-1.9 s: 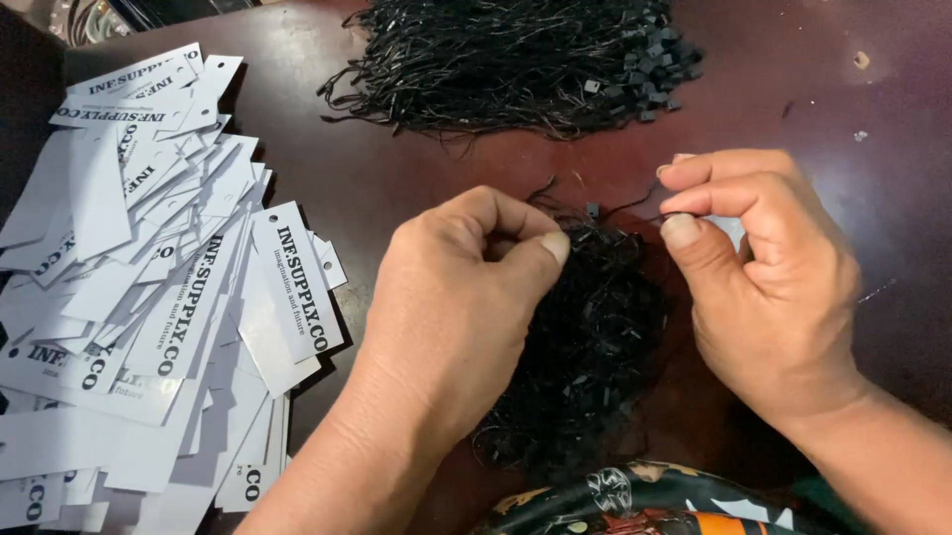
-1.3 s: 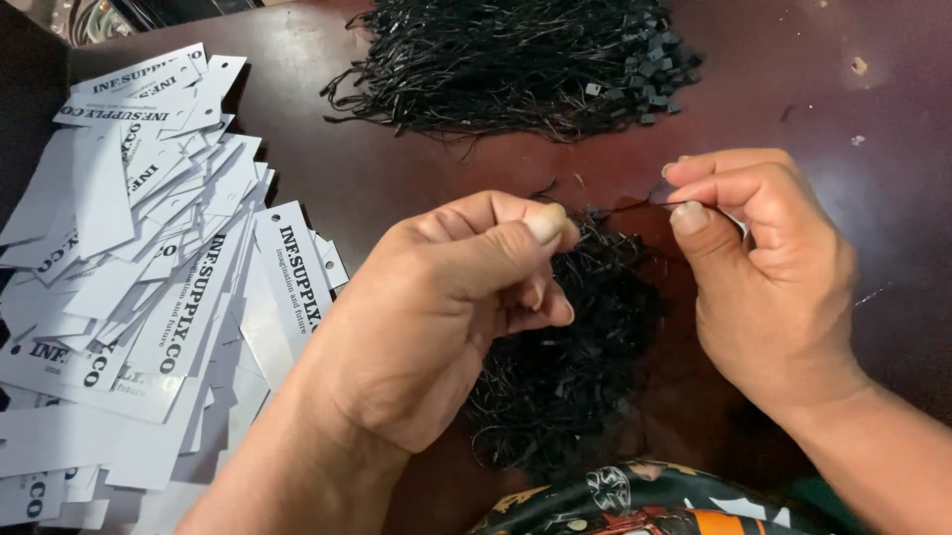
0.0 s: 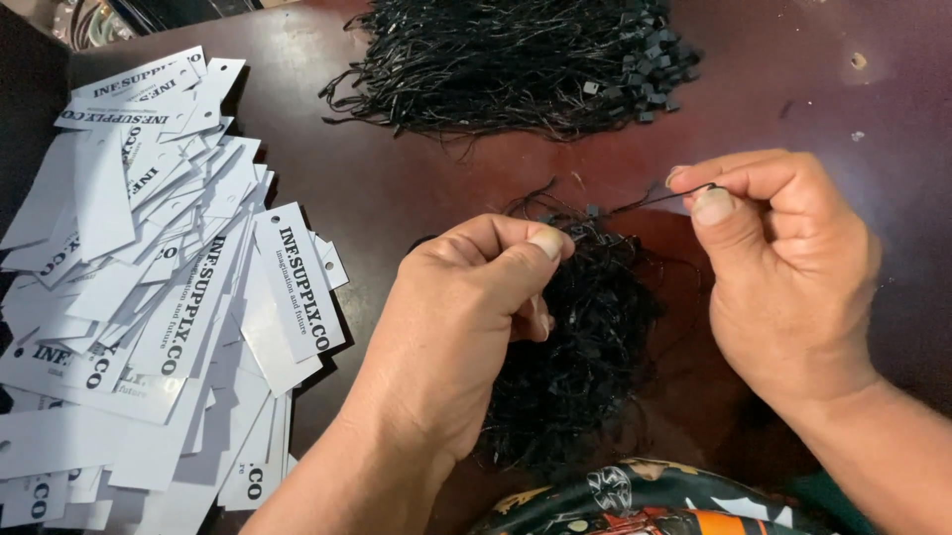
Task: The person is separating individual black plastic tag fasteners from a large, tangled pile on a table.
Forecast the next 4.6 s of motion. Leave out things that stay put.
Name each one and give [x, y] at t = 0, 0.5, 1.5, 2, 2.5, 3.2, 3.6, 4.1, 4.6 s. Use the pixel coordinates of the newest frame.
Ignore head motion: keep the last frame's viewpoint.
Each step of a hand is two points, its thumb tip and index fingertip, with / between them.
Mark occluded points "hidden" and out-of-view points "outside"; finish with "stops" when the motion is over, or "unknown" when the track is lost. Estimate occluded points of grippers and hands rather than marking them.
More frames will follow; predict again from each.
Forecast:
black string tag fastener: [640, 204] [624, 214] [709, 227] [677, 219] [672, 223] [673, 228] [639, 190] [628, 228] [601, 216]
left hand: [548, 247]/[563, 260] [553, 248]/[571, 260] [649, 349]/[672, 338] [624, 296]/[655, 291] [601, 305]/[625, 303] [608, 321]/[627, 314] [583, 283]/[600, 269] [534, 283]/[566, 296] [519, 277]/[546, 291]
right hand: [700, 185]/[705, 190] [674, 208]/[687, 212] [735, 167]/[720, 174] [706, 184]/[700, 183] [716, 173]/[706, 180] [726, 170]/[712, 173] [713, 172]/[707, 174] [729, 178]/[719, 176] [720, 178]/[705, 174]

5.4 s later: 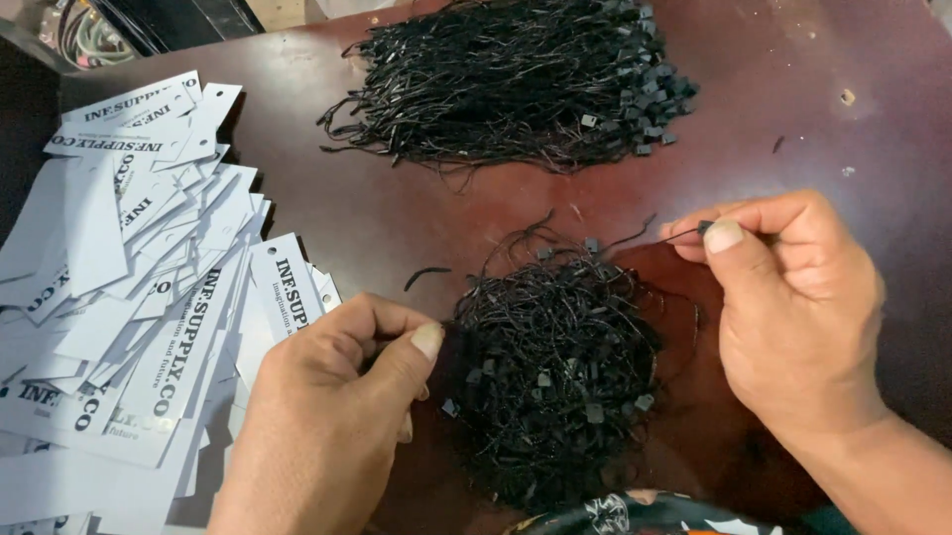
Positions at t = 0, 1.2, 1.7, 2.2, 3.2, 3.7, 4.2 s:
black string tag fastener: [580, 267] [538, 54] hidden hidden hidden hidden hidden
black string tag fastener: hidden hidden hidden hidden [663, 333] [668, 311] [657, 285]
left hand: [417, 272]/[441, 296] [380, 77]/[389, 99] [366, 63]/[346, 82] [414, 143]/[409, 117] [576, 324]/[567, 296] [663, 360]/[658, 266] [628, 288]/[623, 330]

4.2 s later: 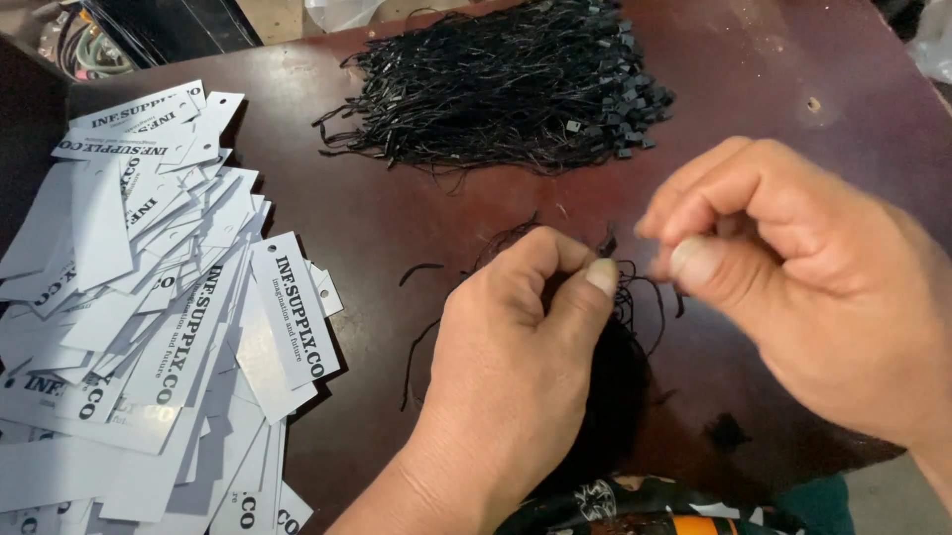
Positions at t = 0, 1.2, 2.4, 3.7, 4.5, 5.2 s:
black string tag fastener: [632, 267] [652, 283] [667, 257] [657, 234] [650, 207] [623, 252]
left hand: [606, 271]/[602, 310] [627, 329]/[638, 353] [607, 344]/[618, 368] [595, 282]/[602, 306] [603, 242]/[629, 204] [637, 295]/[601, 212]
right hand: [673, 242]/[662, 233] [679, 226]/[656, 239] [697, 211]/[683, 197] [708, 202]/[689, 209] [709, 201]/[692, 207] [643, 239]/[646, 212]

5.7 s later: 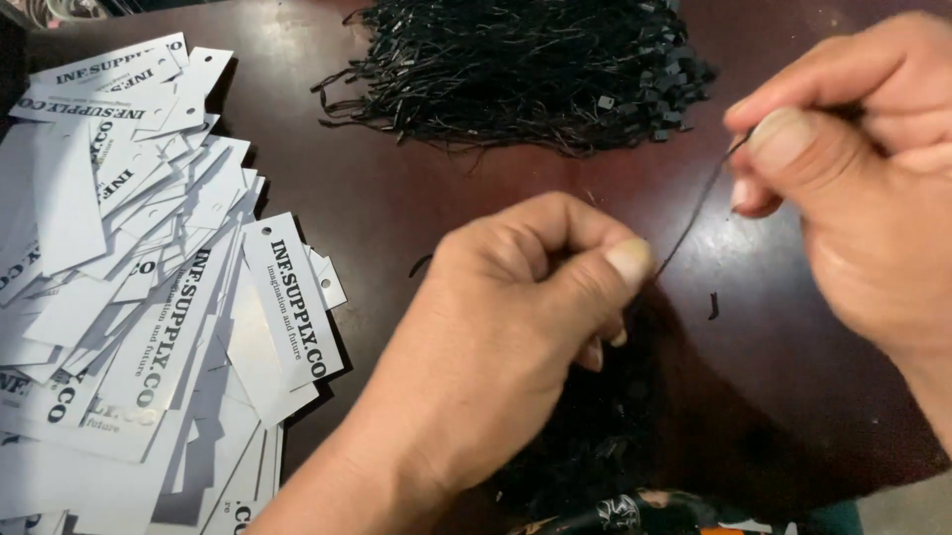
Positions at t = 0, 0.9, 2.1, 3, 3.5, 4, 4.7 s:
black string tag fastener: [693, 215] [580, 40] [560, 41] hidden hidden hidden hidden
black string tag fastener: hidden hidden hidden hidden [634, 307] [636, 302] [668, 284]
left hand: [641, 249]/[632, 285] [407, 62]/[417, 103] [408, 74]/[413, 89] [504, 224]/[515, 217] [537, 263]/[538, 245] [588, 328]/[579, 305] [692, 325]/[689, 236]
right hand: [755, 118]/[756, 112] [774, 7]/[756, 18] [702, 12]/[699, 8] [650, 323]/[638, 292] [651, 303]/[654, 304] [660, 297]/[668, 311] [695, 289]/[683, 272]

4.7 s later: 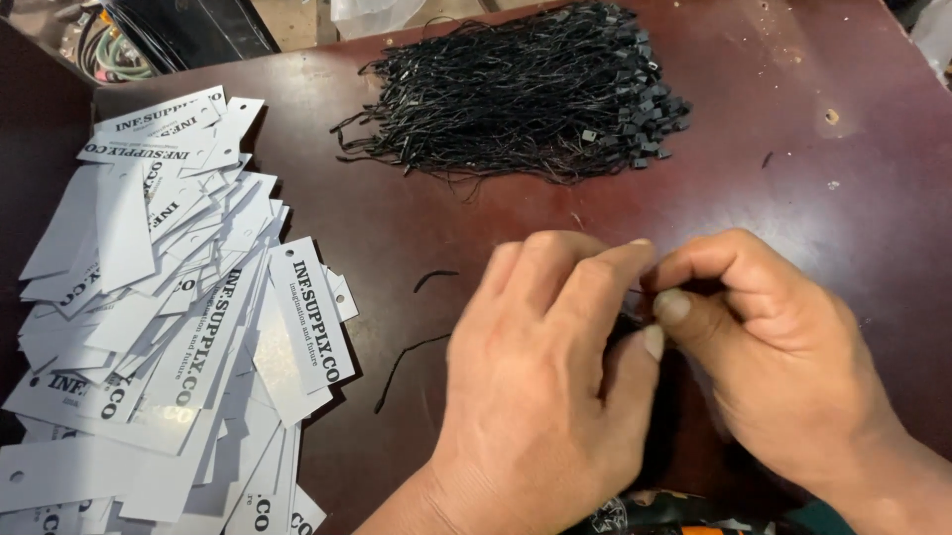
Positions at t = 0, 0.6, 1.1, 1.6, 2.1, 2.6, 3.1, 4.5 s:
black string tag fastener: [643, 294] [637, 301] [630, 271] [601, 281] [608, 268] [593, 270] [542, 228] [591, 261]
left hand: [645, 324]/[639, 248] [660, 363]/[637, 208] [602, 287]/[605, 298] [552, 290]/[555, 296] [573, 305]/[582, 312] [575, 244]/[582, 277] [506, 210]/[497, 252] [520, 262]/[502, 324]
right hand: [666, 298]/[656, 284] [641, 312]/[645, 288] [658, 272]/[658, 248] [638, 291]/[626, 268] [637, 267]/[643, 266] [613, 296]/[606, 286] [610, 288]/[606, 288] [648, 268]/[654, 268]

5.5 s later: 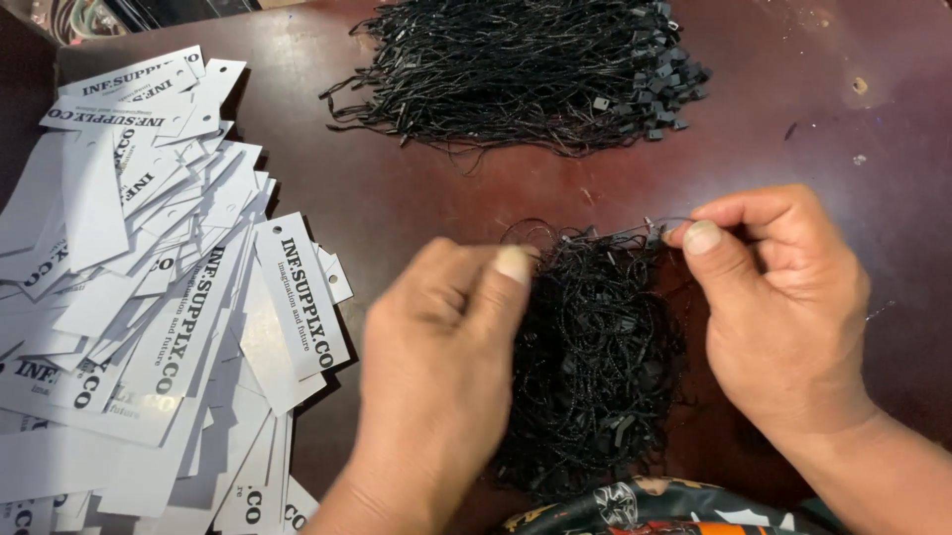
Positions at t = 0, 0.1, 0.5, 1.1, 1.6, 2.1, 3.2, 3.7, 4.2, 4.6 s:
black string tag fastener: [610, 235] [609, 232] [577, 128] [562, 27] [564, 6] [558, 28] hidden hidden hidden hidden
black string tag fastener: hidden hidden hidden hidden hidden hidden [654, 266] [679, 248] [674, 255] [697, 262]
left hand: [515, 250]/[520, 295] [484, 232]/[495, 257] [415, 136]/[421, 180] [407, 57]/[404, 75] [410, 31]/[414, 48] [414, 53]/[415, 62] [601, 283]/[588, 254] [603, 281]/[586, 253] [625, 270]/[588, 194] [678, 289]/[679, 278]
right hand: [698, 222]/[709, 216] [714, 217]/[726, 208] [746, 104]/[743, 103] outside/[758, 14] outside outside [679, 260]/[684, 269] [705, 260]/[717, 231] [709, 262]/[709, 251] [732, 261]/[715, 240]

